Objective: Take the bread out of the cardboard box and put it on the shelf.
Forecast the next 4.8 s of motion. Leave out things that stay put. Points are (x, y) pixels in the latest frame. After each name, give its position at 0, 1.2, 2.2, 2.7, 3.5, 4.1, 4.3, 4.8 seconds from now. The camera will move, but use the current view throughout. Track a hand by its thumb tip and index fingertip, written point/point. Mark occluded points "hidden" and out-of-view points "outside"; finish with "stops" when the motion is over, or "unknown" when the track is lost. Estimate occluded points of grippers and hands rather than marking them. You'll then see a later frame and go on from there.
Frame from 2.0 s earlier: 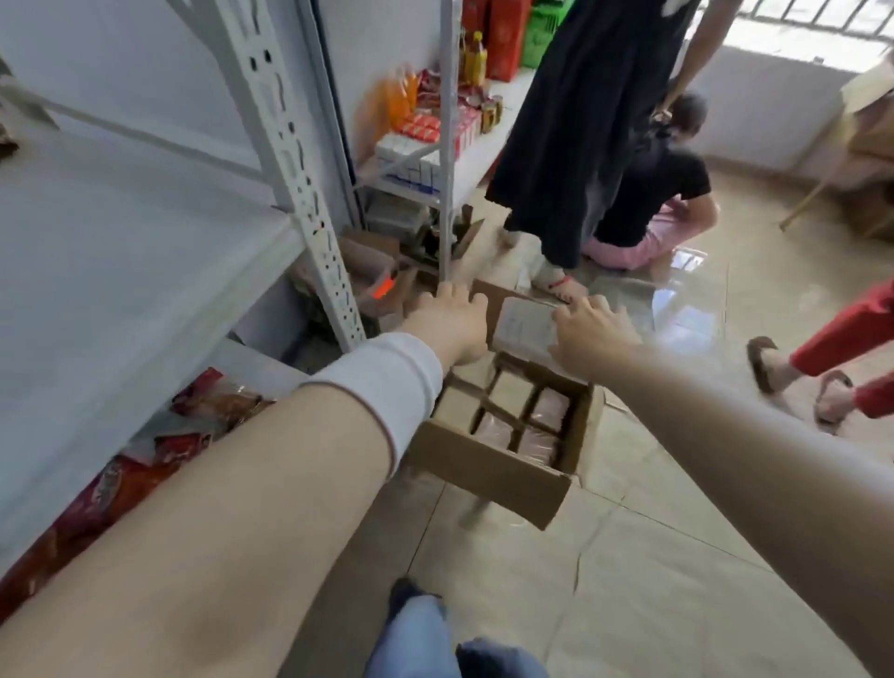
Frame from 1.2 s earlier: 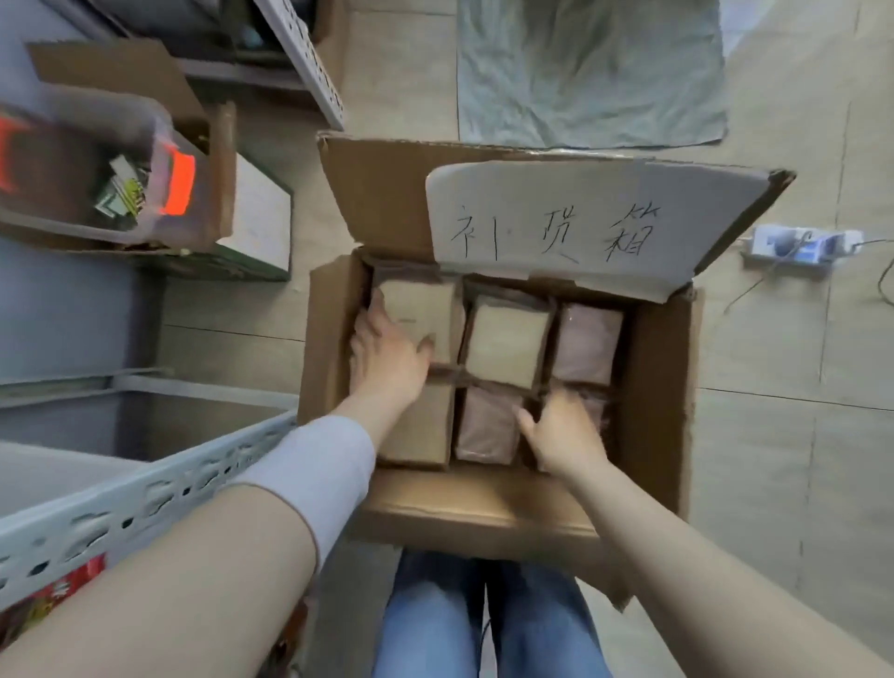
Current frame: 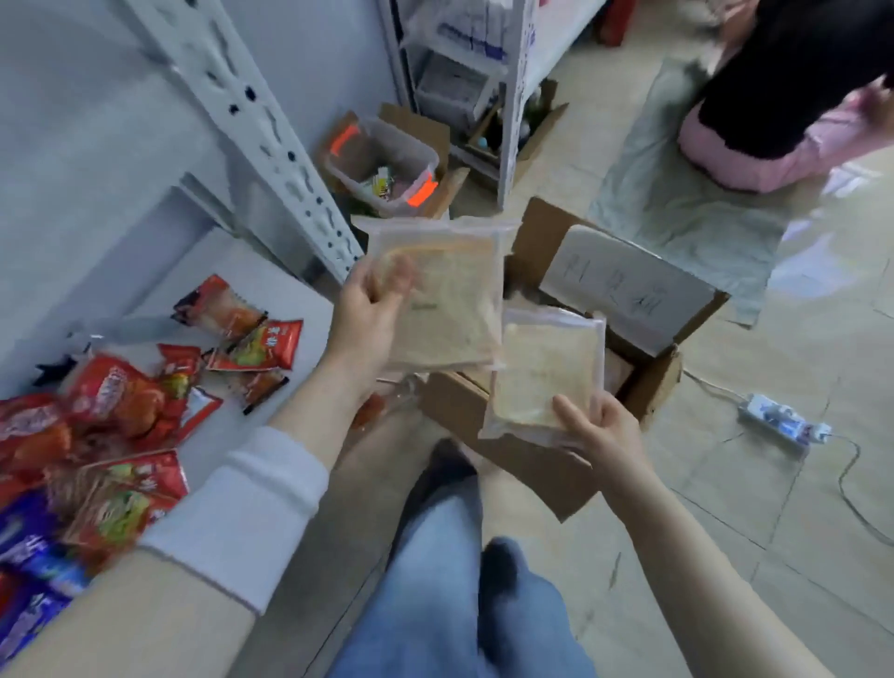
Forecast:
wrapped white bread: (440, 301) outside outside stops
wrapped white bread: (545, 375) outside outside stops
wrapped rounded white bread: hidden hidden hidden (513, 312) (513, 312) (516, 320) (523, 319) (487, 317)
wrapped white bread: (484, 358) (484, 358) (484, 358) (484, 358) (484, 358) (484, 358) (502, 360) (574, 398)
left hand: (410, 254)/(406, 259) outside outside (272, 375)/(272, 329) (514, 332)/(502, 312) (513, 310)/(500, 282) (517, 307)/(509, 291) (482, 296)/(466, 285)
right hand: (549, 399)/(558, 395) outside outside (451, 378)/(482, 315) (525, 378)/(545, 386) (480, 361)/(495, 376) (499, 367)/(515, 379) (570, 410)/(578, 414)

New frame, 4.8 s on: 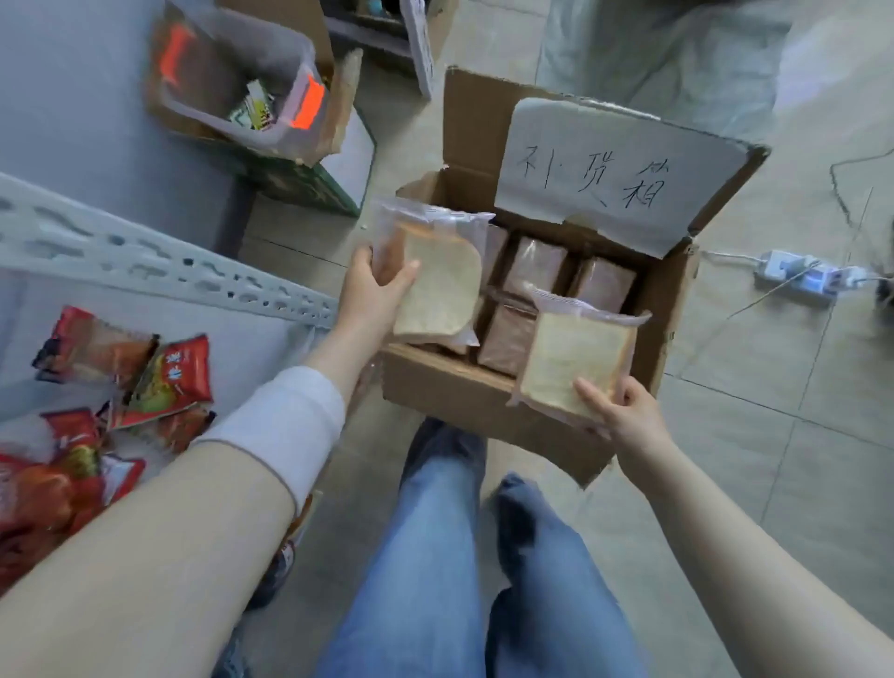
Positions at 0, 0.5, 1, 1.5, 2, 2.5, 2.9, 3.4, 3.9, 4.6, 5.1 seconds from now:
wrapped purple swirl bread: (535, 268) (535, 268) (535, 268) (535, 268) (535, 268) (535, 268) (535, 268) (535, 268) (535, 268) (540, 269) (513, 289)
wrapped purple swirl bread: (603, 285) (603, 285) (603, 285) (603, 285) (603, 285) (603, 285) (603, 285) (603, 285) (603, 285) (585, 282) (624, 341)
right hand: (574, 379)/(584, 377) outside unknown

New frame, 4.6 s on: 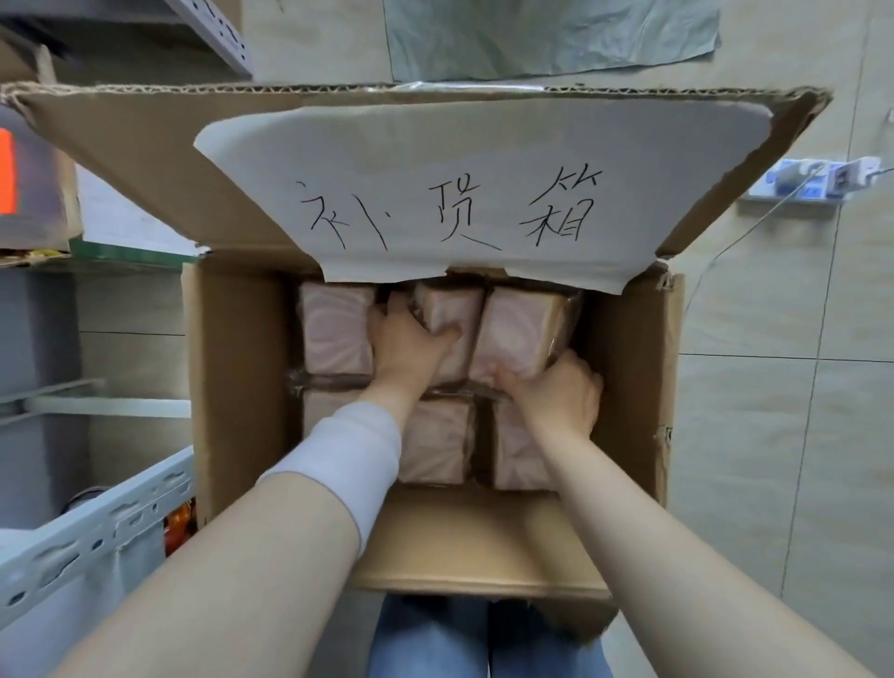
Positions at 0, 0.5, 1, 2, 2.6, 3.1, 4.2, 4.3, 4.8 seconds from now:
wrapped purple swirl bread: (447, 331) (366, 495) hidden hidden hidden hidden hidden hidden hidden
wrapped purple swirl bread: (517, 337) (589, 547) hidden hidden hidden hidden hidden hidden hidden
left hand: (461, 325)/(412, 302) (326, 474)/(300, 458) unknown
right hand: (493, 361)/(555, 355) (584, 603)/(591, 582) unknown

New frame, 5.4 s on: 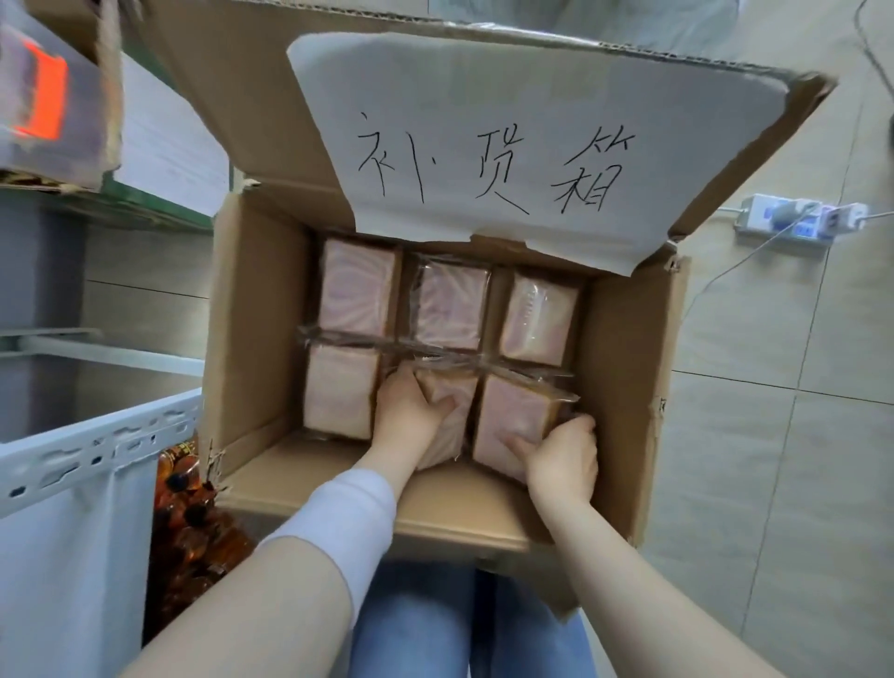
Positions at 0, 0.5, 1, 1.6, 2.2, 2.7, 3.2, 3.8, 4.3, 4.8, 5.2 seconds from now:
wrapped purple swirl bread: (443, 412) (177, 672) hidden hidden hidden hidden hidden hidden hidden hidden hidden
wrapped purple swirl bread: (514, 425) (552, 566) hidden hidden hidden hidden hidden hidden hidden hidden hidden
wrapped purple swirl bread: (358, 288) (358, 288) (358, 288) (358, 288) (358, 288) (358, 288) (358, 288) (358, 288) (363, 285) (373, 290) (181, 520)
wrapped purple swirl bread: (341, 390) (341, 390) (341, 390) (341, 390) (341, 390) (341, 390) (341, 390) (346, 390) (350, 391) (437, 410) (490, 557)
left hand: (458, 391)/(421, 368) (119, 653)/(38, 569) unknown
right hand: (506, 434)/(564, 424) (508, 571)/(587, 556) unknown

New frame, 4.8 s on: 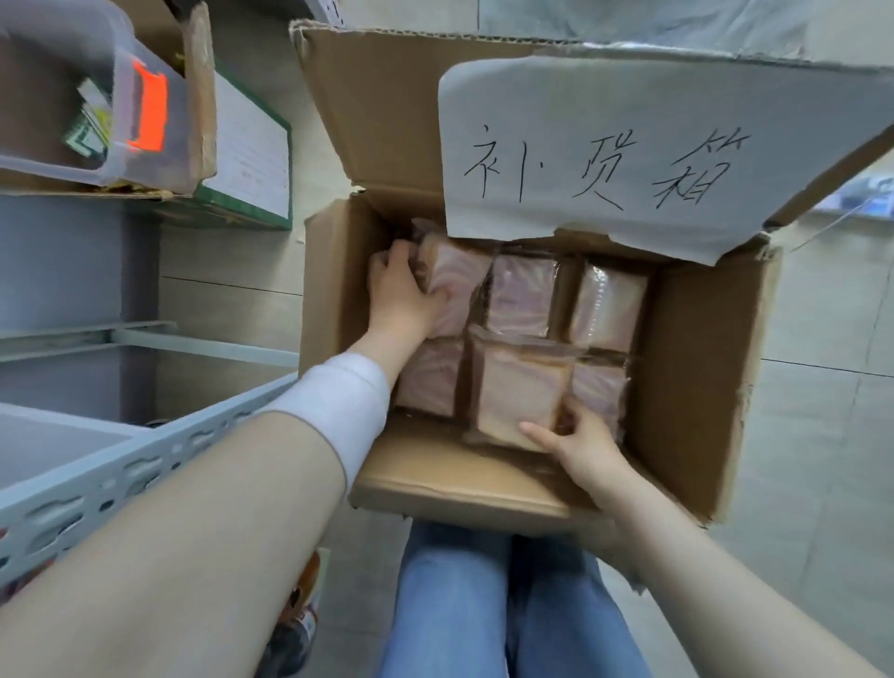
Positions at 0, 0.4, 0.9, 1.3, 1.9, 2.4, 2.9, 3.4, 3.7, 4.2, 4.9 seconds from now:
wrapped purple swirl bread: (453, 284) (366, 497) hidden hidden hidden hidden hidden hidden hidden hidden hidden
wrapped purple swirl bread: (520, 397) (617, 468) hidden hidden hidden hidden hidden hidden hidden hidden hidden
wrapped purple swirl bread: (522, 295) (522, 295) (522, 295) (522, 295) (522, 295) (522, 295) (522, 295) (522, 295) (522, 295) (521, 296) (486, 352)
wrapped purple swirl bread: (609, 309) (609, 309) (609, 309) (609, 309) (609, 309) (609, 309) (609, 309) (609, 309) (609, 309) (609, 305) (646, 352)
left hand: (446, 285)/(419, 258) (324, 502)/(263, 450) unknown
right hand: (516, 423)/(536, 399) (639, 553)/(638, 517) unknown

